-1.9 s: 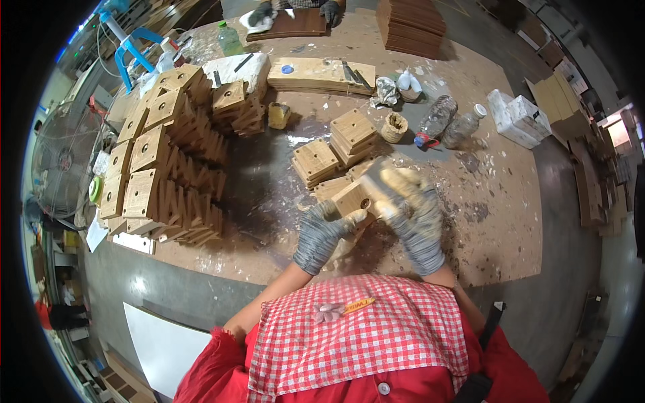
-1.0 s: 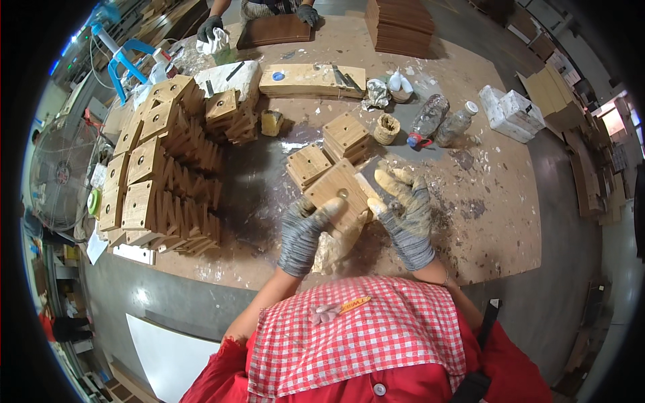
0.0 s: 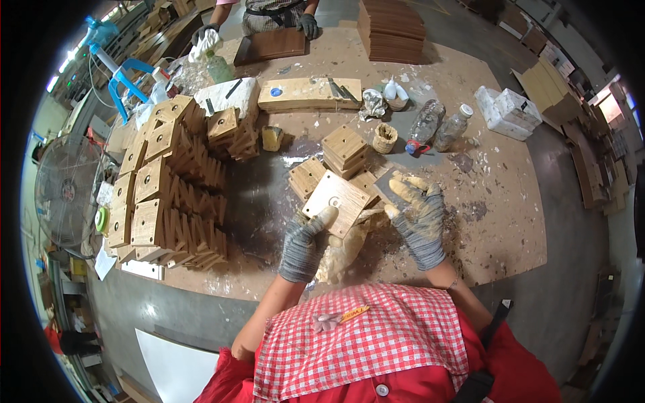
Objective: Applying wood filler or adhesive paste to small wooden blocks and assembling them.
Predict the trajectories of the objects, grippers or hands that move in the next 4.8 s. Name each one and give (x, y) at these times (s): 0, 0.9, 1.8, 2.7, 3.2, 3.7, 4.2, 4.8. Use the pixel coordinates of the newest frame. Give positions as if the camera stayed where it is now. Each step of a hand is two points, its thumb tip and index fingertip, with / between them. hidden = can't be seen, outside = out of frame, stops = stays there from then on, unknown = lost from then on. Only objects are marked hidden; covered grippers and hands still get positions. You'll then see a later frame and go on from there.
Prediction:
square wooden block with drilled holes: (336, 203) (326, 199) (328, 205) (340, 208) (356, 198) (345, 199) (343, 206) (339, 206)
gray sanding block: (390, 188) (346, 234) (381, 188) (394, 230) (397, 233) stops
left hand: (332, 211)/(332, 198) (322, 208)/(326, 199) (321, 206)/(333, 194) (331, 206)/(345, 203) (329, 186)/(335, 199) (344, 206)/(341, 195) (340, 212)/(338, 205) (340, 212)/(337, 204)
right hand: (388, 210)/(393, 185) (351, 255)/(343, 232) (385, 211)/(392, 181) (394, 236)/(398, 215) (368, 206)/(367, 186) (393, 142)/(392, 132) (382, 135)/(384, 131) (397, 129)/(397, 127)

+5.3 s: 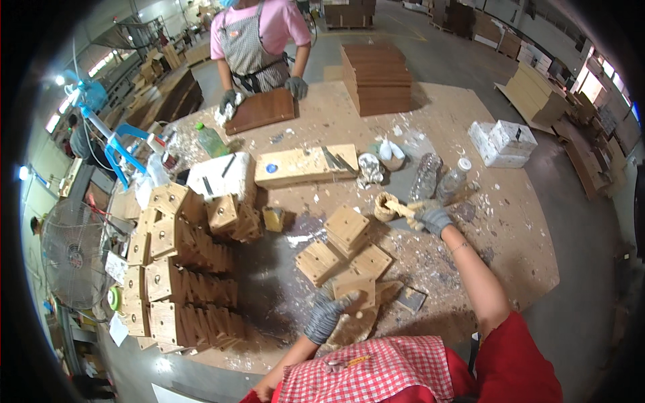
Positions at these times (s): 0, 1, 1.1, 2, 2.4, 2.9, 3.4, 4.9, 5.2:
square wooden block with drilled holes: (355, 293) (348, 283) (347, 285) (352, 288) (352, 285) (348, 290) (349, 290) (331, 283) (345, 289)
paste-covered putty scraper: (399, 209) (372, 276) (370, 276) (369, 274) (388, 267) (393, 273) (393, 273) (385, 207) (385, 207)
left hand: (355, 295)/(352, 283) (353, 296)/(358, 270) (356, 296)/(354, 273) (359, 299)/(351, 272) (358, 298)/(354, 273) (352, 303)/(347, 276) (351, 302)/(347, 278) (337, 292)/(331, 273) (345, 299)/(342, 278)
right hand: (408, 212)/(404, 211) (410, 255)/(389, 262) (409, 257)/(387, 261) (410, 254)/(393, 256) (419, 248)/(404, 254) (427, 254)/(410, 259) (429, 251)/(408, 259) (396, 227)/(399, 221) (386, 294)/(394, 284)

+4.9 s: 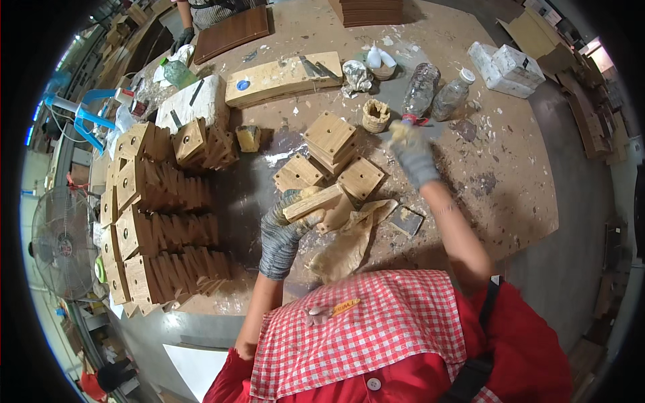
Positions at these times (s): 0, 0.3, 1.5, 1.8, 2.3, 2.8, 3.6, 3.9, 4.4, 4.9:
square wooden block with drilled holes: (314, 204) (332, 211) (339, 221) (337, 218) (328, 216) (339, 227) (334, 219) (339, 219) (361, 228) (354, 231)
stained yellowish rag: (346, 245) (346, 245) (369, 209) (376, 207) (386, 219) (368, 209) (383, 224) (382, 222) (403, 197) (383, 205)
left hand: (322, 215)/(315, 192) (333, 223)/(328, 197) (343, 233)/(342, 206) (337, 233)/(335, 207) (329, 226)/(323, 199) (337, 224)/(340, 202) (332, 226)/(326, 200) (340, 232)/(329, 205) (350, 240)/(344, 206) (353, 243)/(350, 218)
right hand: (391, 140)/(395, 134) (380, 217)/(389, 205) (369, 205)/(370, 178) (381, 196)/(372, 185) (403, 186)/(391, 175) (368, 213)/(363, 194) (395, 196)/(381, 187) (389, 199)/(378, 191) (416, 178)/(409, 167) (382, 205)/(384, 186)

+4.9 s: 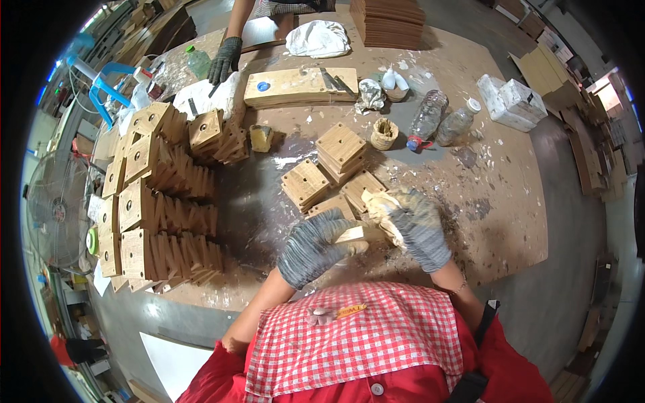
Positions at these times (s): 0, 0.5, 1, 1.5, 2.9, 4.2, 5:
square wooden block with drilled holes: (353, 236) (350, 231) (349, 226) (349, 224) (354, 253) (354, 219) (339, 220)
stained yellowish rag: (383, 214) (374, 216) (375, 215) (385, 207) (348, 211) (348, 241) (348, 241)
left hand: (351, 248)/(350, 224) (347, 244)/(344, 221) (350, 240)/(342, 225) (348, 243)/(342, 218) (352, 258)/(357, 223) (340, 217)/(333, 192) (331, 246)/(342, 209)
right hand: (383, 212)/(385, 196) (372, 213)/(375, 203) (367, 216)/(370, 203) (394, 200)/(382, 195) (358, 224)/(345, 205) (365, 232)/(365, 223) (353, 251)/(347, 230)

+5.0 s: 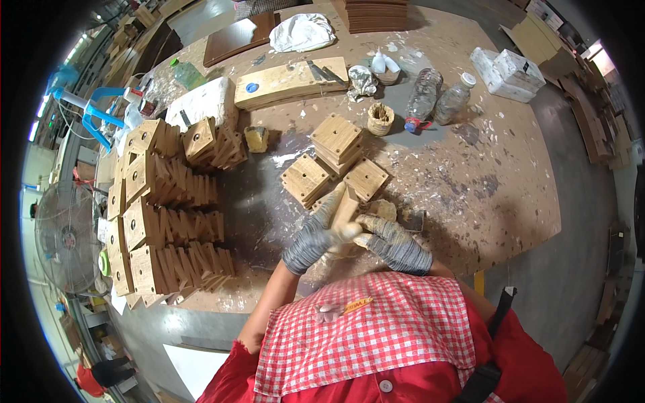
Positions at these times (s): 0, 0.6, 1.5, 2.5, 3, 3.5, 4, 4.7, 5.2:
square wooden block with drilled holes: (345, 210) (328, 204) (199, 135) (203, 130) stops
square wooden block with drilled holes: (303, 176) (303, 176) (303, 176) (309, 170) (333, 199) (357, 195) (353, 202) stops
gray sanding block: (411, 219) hidden hidden (419, 204) (430, 188) (381, 193) (384, 189) (385, 193) (389, 180)
left hand: (339, 236)/(350, 199) (296, 195)/(342, 188) (202, 134)/(221, 138) (313, 193)/(283, 160) (327, 199)/(332, 195) (360, 210)/(353, 190) (358, 215)/(353, 191) (344, 201)/(340, 184) (337, 219)/(353, 185)
right hand: (362, 240)/(356, 219) (402, 197)/(387, 193) (401, 203)/(388, 191) (408, 227)/(414, 202) (446, 184)/(425, 181) (377, 212)/(384, 175) (378, 202)/(387, 170) (390, 214)/(382, 185) (394, 203)/(389, 171)

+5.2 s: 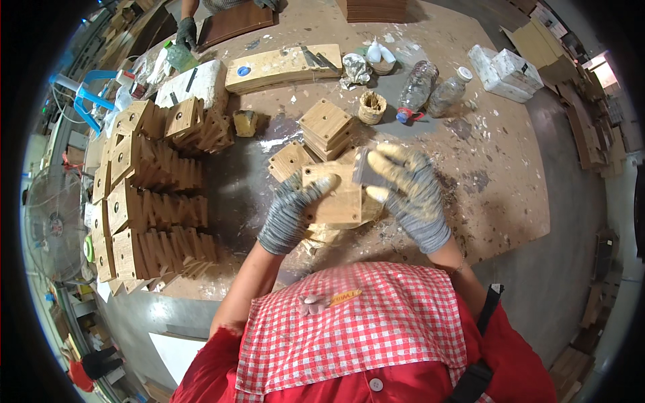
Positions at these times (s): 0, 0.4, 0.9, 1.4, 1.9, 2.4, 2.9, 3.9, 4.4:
square wooden block with drilled holes: (333, 193) (318, 180) (328, 180) (332, 182) (349, 195) (331, 168) (329, 170) (325, 193) (330, 195)
gray sanding block: (373, 168) (364, 197) (364, 194) (387, 170) (386, 168) (347, 205) (390, 173) (389, 157) (382, 173)
left hand: (319, 209)/(335, 173) (308, 171)/(314, 164) (318, 179)/(324, 174) (316, 177)/(323, 171) (332, 191)/(339, 187) (319, 177)/(320, 172) (313, 175)/(323, 169) (313, 181)/(316, 168) (320, 187)/(324, 174)
right hand: (377, 193)/(373, 159) (369, 217)/(365, 187) (367, 208)/(370, 177) (382, 186)/(390, 155) (381, 184)/(388, 154) (350, 224)/(345, 195) (380, 189)/(399, 156) (393, 181)/(401, 147) (390, 193)/(394, 158)

